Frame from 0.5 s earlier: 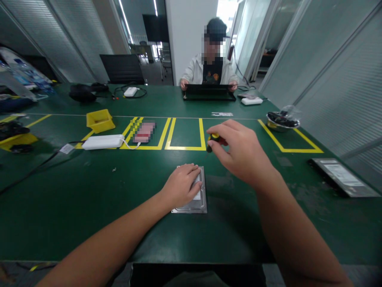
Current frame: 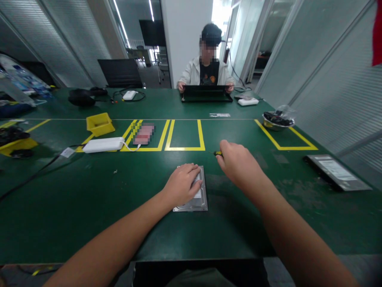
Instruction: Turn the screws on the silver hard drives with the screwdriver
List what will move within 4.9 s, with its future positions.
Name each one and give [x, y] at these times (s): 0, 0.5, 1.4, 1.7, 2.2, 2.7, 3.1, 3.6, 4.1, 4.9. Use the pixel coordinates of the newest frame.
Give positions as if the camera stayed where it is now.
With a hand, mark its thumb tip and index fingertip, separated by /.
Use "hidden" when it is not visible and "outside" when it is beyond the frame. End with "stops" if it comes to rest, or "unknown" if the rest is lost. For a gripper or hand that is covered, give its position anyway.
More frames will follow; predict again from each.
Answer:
black and yellow screwdriver: [219, 153] [220, 161] [220, 160] [220, 162] [220, 168] stops
left hand: [201, 181]/[202, 169] [202, 180]/[202, 168] [202, 178]/[203, 168] [203, 177]/[203, 167] [202, 176]/[203, 167] [190, 168]/[194, 163] [140, 164]/[137, 161] [111, 168]/[113, 168] [111, 171]/[116, 168] [115, 173]/[112, 173]
right hand: [221, 154]/[222, 153] [223, 170]/[221, 165] [222, 172]/[221, 166] [222, 173]/[220, 168] [206, 181]/[204, 172] [196, 213]/[193, 190] [195, 215]/[189, 190] [195, 213]/[188, 191] stops

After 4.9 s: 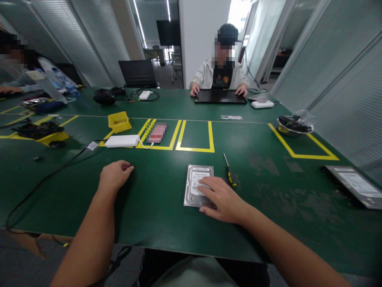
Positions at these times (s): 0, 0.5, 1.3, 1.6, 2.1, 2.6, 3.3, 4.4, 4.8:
small silver screw: hidden hidden hidden hidden hidden [188, 169] [187, 173] [188, 181] [188, 181]
left hand: [132, 167]/[130, 167] [133, 166]/[130, 169] [131, 166]/[130, 169] [130, 164]/[128, 167] [153, 161]/[153, 161] [190, 169]/[189, 170] [188, 173]/[187, 174] [188, 180]/[188, 182] [188, 181]/[189, 184]

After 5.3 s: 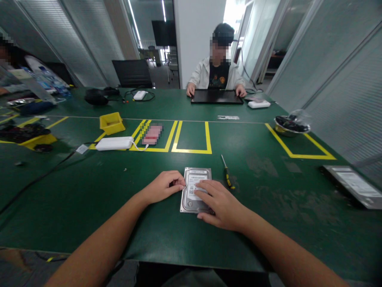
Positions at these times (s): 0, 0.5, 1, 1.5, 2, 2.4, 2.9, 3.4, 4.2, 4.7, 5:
black and yellow screwdriver: [227, 173] [227, 173] [227, 173] [227, 171] [228, 172] [240, 163] [197, 170] [185, 174] stops
right hand: [200, 217]/[194, 194] [201, 217]/[195, 194] [201, 213]/[197, 193] [225, 180]/[227, 173] [229, 177]/[230, 173] [240, 156]/[244, 154] [198, 165]/[195, 155] [187, 169]/[184, 162] [187, 168]/[184, 162] [188, 168]/[184, 162] [191, 170]/[182, 164]

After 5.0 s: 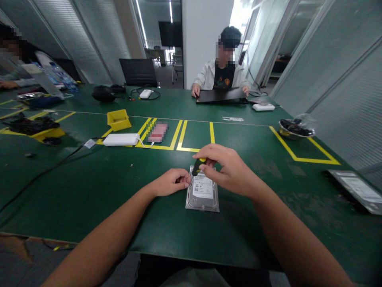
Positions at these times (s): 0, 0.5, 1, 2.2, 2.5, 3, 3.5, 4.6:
right hand: [202, 166]/[193, 160] [197, 167]/[189, 164] [198, 167]/[188, 163] [199, 164]/[189, 164] [194, 169]/[190, 166] [195, 166]/[194, 166] stops

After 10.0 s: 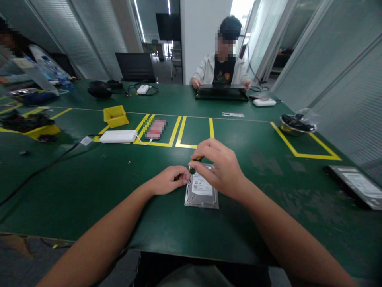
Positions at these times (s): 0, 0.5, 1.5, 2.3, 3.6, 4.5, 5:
right hand: [193, 162]/[192, 161] [194, 162]/[194, 163] [198, 162]/[188, 161] [194, 165]/[187, 156] [197, 161]/[189, 159] [196, 162]/[187, 160] [191, 169]/[186, 156]

